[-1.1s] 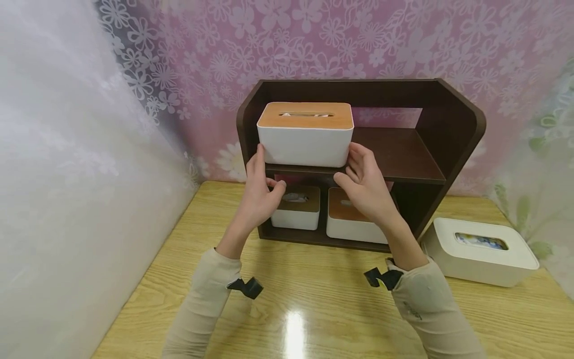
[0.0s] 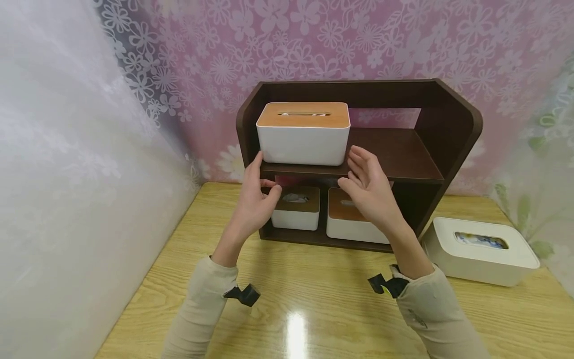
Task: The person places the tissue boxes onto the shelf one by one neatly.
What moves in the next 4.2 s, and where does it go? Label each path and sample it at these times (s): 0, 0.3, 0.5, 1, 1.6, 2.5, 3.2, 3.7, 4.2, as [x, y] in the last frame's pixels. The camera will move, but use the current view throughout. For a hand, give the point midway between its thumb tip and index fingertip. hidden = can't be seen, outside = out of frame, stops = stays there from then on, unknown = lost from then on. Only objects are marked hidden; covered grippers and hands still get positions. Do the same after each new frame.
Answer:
left hand: [277, 167] [280, 175] [284, 181] [293, 199] [300, 211] [303, 217] [326, 227] [394, 251] [430, 252]
right hand: [351, 162] [357, 173] [359, 181] [365, 205] [367, 216] [404, 224] [449, 228] [504, 223] [546, 240]

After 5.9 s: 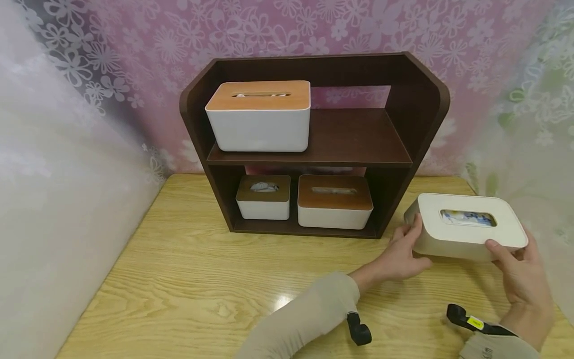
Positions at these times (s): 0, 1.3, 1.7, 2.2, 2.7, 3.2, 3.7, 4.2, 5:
all-cream tissue box: [465, 228] [482, 216] [468, 209] [431, 190] [394, 176] [378, 168] [373, 162] [372, 154] [370, 147]
left hand: [430, 236] [421, 241] [404, 231] [367, 211] [341, 197] [330, 189] stops

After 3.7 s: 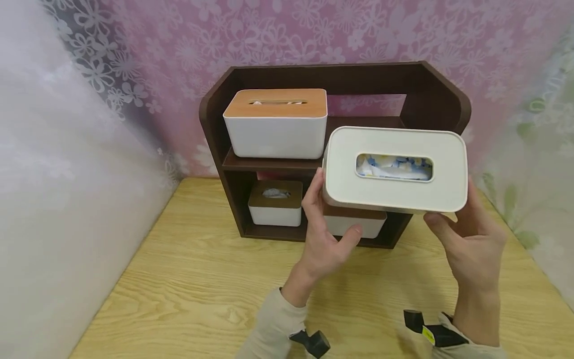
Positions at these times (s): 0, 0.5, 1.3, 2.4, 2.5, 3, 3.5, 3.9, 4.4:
all-cream tissue box: [395, 171] [395, 163] [393, 155] [389, 145] [389, 143] [387, 142] [384, 139] [384, 137] [383, 133]
left hand: [347, 200] [349, 201] [350, 199] [350, 190] [348, 188] [345, 184] [344, 179] [343, 176] [344, 172]

